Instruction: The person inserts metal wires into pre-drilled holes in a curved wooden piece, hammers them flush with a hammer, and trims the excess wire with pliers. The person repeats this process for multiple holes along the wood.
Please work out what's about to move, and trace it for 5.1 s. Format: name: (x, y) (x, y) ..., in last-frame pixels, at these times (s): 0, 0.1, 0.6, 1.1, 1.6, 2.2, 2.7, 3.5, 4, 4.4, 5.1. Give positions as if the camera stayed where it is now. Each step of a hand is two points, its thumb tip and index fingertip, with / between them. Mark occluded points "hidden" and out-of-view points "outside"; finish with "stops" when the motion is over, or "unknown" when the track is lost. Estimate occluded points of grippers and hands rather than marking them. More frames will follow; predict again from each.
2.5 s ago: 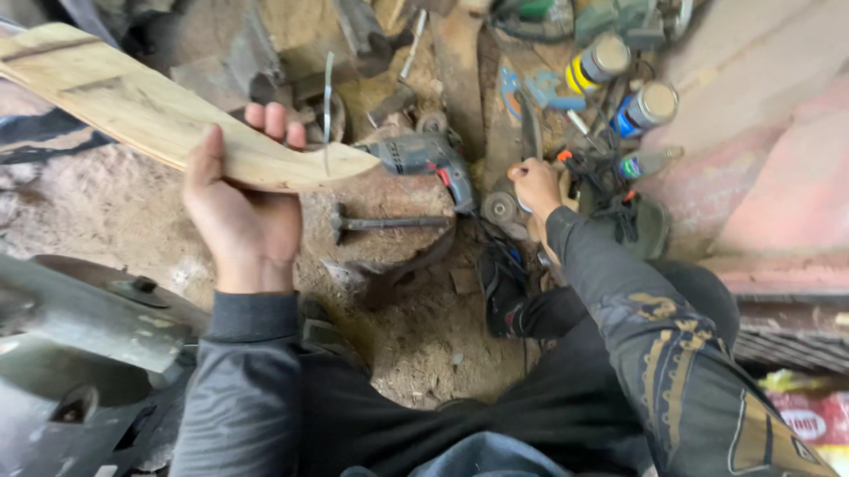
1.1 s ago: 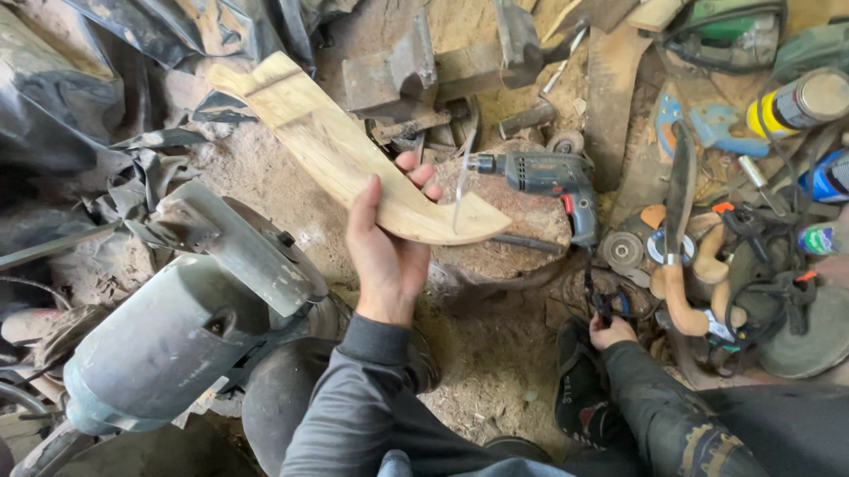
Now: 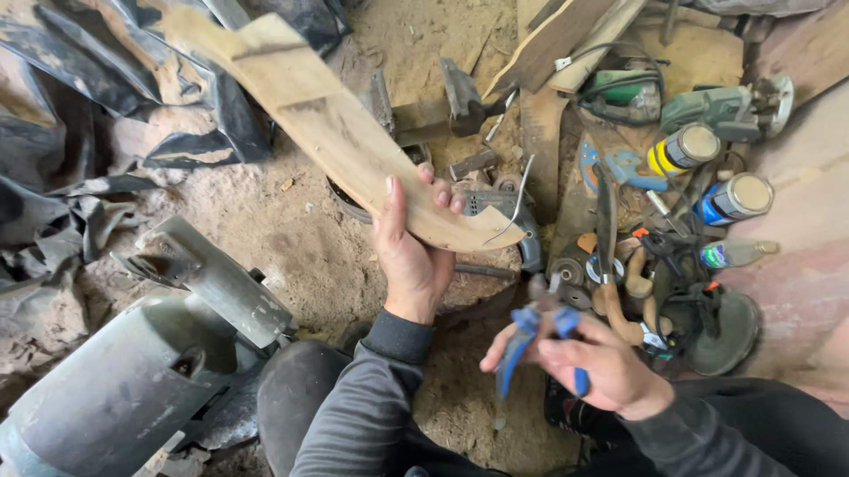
curved wooden piece: (338, 139) (341, 142) (347, 137) (340, 142) (331, 143) (333, 149) (333, 145) (359, 207) (365, 245) (354, 237) (348, 197)
blue-handled cutting pliers: (541, 329) (518, 325) (517, 305) (531, 272) (524, 274) (524, 281) (524, 286) (496, 319) (484, 346) (489, 336) (478, 341)
thin metal wire: (520, 199) (525, 195) (568, 186) (565, 190) (554, 194) (553, 199) (564, 194) (514, 258) (498, 296) (503, 277) (503, 277)
left hand: (390, 179)/(406, 161) (383, 183)/(409, 167) (395, 186)/(428, 177) (407, 191)/(417, 189) (409, 197)/(419, 194) (409, 201)/(419, 198) (408, 202)/(422, 199) (417, 246)/(398, 238) (415, 277)/(382, 272) (403, 268)/(373, 261) (398, 232)/(394, 230)
right hand: (547, 342)/(534, 351) (527, 337)/(518, 350) (524, 307)/(503, 334) (529, 308)/(538, 281) (534, 317)/(535, 283) (527, 319)/(536, 297) (525, 320)/(536, 300) (482, 339)/(503, 322) (475, 361)/(495, 355) (476, 351)/(494, 354) (474, 358)/(482, 352)

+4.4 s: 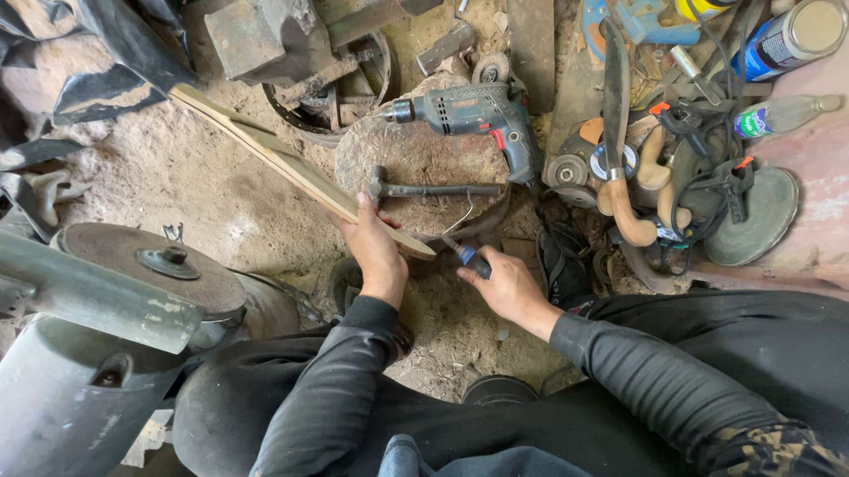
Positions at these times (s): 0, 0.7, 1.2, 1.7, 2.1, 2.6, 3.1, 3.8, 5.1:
curved wooden piece: (295, 170) (228, 131) (288, 127) (420, 47) (482, 82) (516, 99) (521, 110) (505, 110) (482, 154)
blue-handled cutting pliers: (471, 258) (463, 263) (493, 285) (493, 285) (493, 285) hidden hidden hidden hidden
thin metal wire: (463, 216) (463, 216) (443, 199) (512, 167) (510, 331) (512, 320) (503, 323) (513, 312) (534, 265)
left hand: (361, 197)/(328, 193) (311, 168)/(311, 163) (258, 158)/(348, 152) (417, 207)/(447, 157) (436, 163)/(501, 186) (461, 165)/(521, 222) (471, 180)/(500, 126) (466, 176)/(485, 122) (536, 252)/(479, 129)
right hand: (461, 275)/(482, 274) (462, 279)/(472, 270) (469, 196)/(467, 183) (553, 164)/(535, 169) (517, 279)/(515, 276) (514, 287)/(508, 269) (515, 289)/(514, 278) (527, 286)/(524, 269) (559, 216)/(546, 225)

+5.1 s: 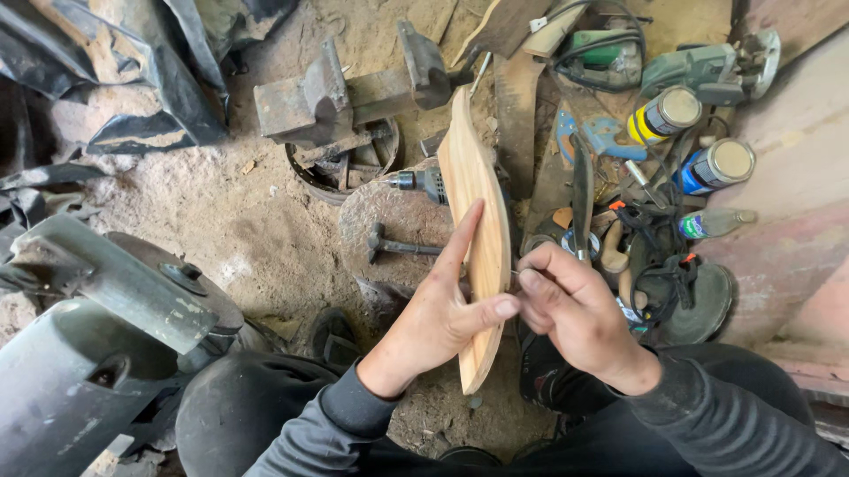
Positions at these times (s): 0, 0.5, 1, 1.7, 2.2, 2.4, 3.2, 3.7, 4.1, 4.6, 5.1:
curved wooden piece: (478, 219) (504, 227) (516, 218) (512, 230) (517, 217) (520, 225) (511, 204) (519, 220) (527, 237) (497, 203) (504, 204)
thin metal wire: (515, 273) (514, 301) (509, 302) (504, 301) (498, 304) (504, 307) (500, 306) hidden hidden hidden (520, 302)
left hand: (514, 296)/(476, 201) (505, 321)/(491, 226) (502, 321)/(493, 230) (485, 282)/(490, 233) (495, 296)/(492, 230) (499, 304)/(494, 233) (500, 311)/(487, 229) (499, 311)/(493, 235) (500, 314)/(503, 242) (515, 335)/(480, 221) (524, 327)/(490, 228)
right hand: (534, 275)/(523, 283) (517, 312)/(530, 304) (512, 313)/(530, 312) (513, 311)/(523, 309) (510, 309)/(524, 313) (511, 316)/(526, 318) (519, 304)/(526, 314) (514, 308)/(525, 315) (520, 327)/(533, 328) (530, 296)/(523, 304) (537, 296)/(530, 292)

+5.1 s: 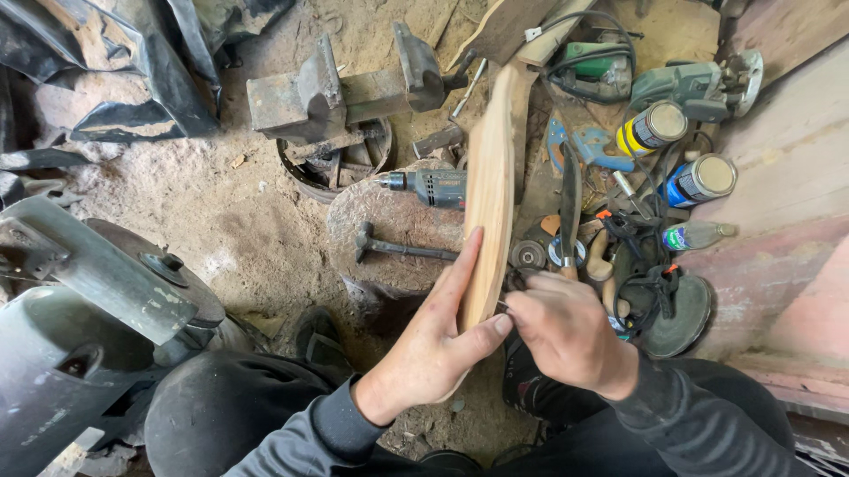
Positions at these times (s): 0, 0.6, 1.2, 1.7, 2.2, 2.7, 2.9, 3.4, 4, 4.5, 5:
curved wooden piece: (491, 205) (507, 209) (502, 187) (491, 149) (467, 148) (444, 135) (359, 131) (397, 147) (415, 156) (420, 162) (377, 206)
thin metal wire: (503, 303) (506, 310) (507, 294) (509, 280) (494, 249) (484, 262) (439, 215) (456, 258) (456, 269) (467, 272) (447, 196)
left hand: (505, 327)/(476, 229) (517, 335)/(488, 227) (520, 319)/(482, 211) (515, 314)/(441, 156) (487, 159)/(461, 130) (470, 172)/(408, 124) (396, 144)/(316, 91) (423, 161)/(423, 145) (432, 171)/(439, 170) (427, 177)/(430, 151) (347, 167)/(366, 160)
right hand: (520, 298)/(513, 293) (522, 307)/(515, 306) (518, 297)/(512, 289) (515, 291)/(514, 282) (502, 256)/(503, 253) (506, 281)/(478, 264) (475, 251)/(466, 253) (496, 266)/(471, 263) (483, 274)/(470, 291) (483, 286)/(469, 279) (453, 358)/(447, 326)

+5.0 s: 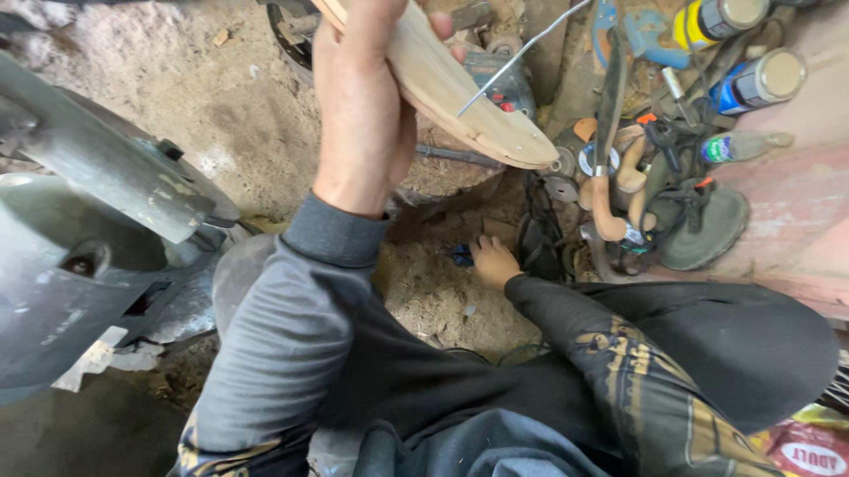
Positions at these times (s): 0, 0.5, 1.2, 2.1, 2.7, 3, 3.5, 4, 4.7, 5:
curved wooden piece: (424, 66) outside outside outside outside outside outside (401, 1) (406, 50) (433, 102)
blue-handled cutting pliers: (464, 254) (467, 267) (519, 217) (547, 159) (515, 180) (515, 184) (516, 187) (513, 195) (491, 235) (477, 268)
thin metal wire: (520, 53) (519, 17) (556, 57) (534, 83) (513, 114) (511, 118) (509, 124) (502, 139) (478, 198) (478, 198)
left hand: outside outside outside (427, 7)/outside (457, 1)/outside (460, 7)/outside (476, 14)/outside (475, 27)/outside (460, 111)/(380, 69) (467, 100)/(419, 50)
right hand: (468, 264)/(462, 232) (440, 257)/(448, 254) (529, 258)/(476, 206) (537, 206)/(546, 154) (512, 209)/(517, 176) (515, 211)/(523, 180) (515, 215)/(526, 188) (498, 213)/(511, 185) (469, 248)/(475, 256) (461, 276)/(477, 275)

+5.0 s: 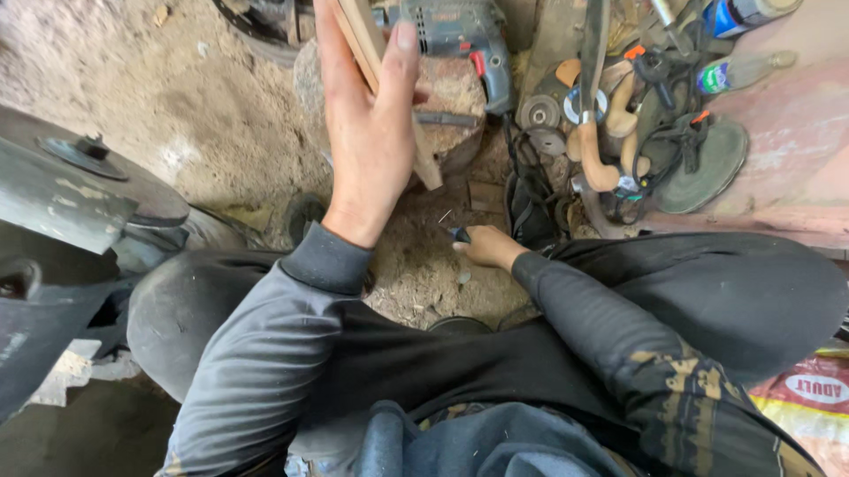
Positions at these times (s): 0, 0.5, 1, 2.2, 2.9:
curved wooden piece: (369, 53) (372, 122) (398, 13) (476, 76) (443, 52)
blue-handled cutting pliers: (459, 235) (469, 255) stops
thin metal wire: (446, 216) hidden hidden (596, 51) (640, 24)
left hand: (405, 45)/outside (375, 41)/(376, 32) (374, 103)/(463, 43) (489, 66)/(503, 15) (510, 79)/outside
right hand: (446, 244)/(465, 241) (441, 257)/(448, 242) (394, 202)/(392, 188) (627, 75)/(622, 70) (671, 44)/(660, 44)

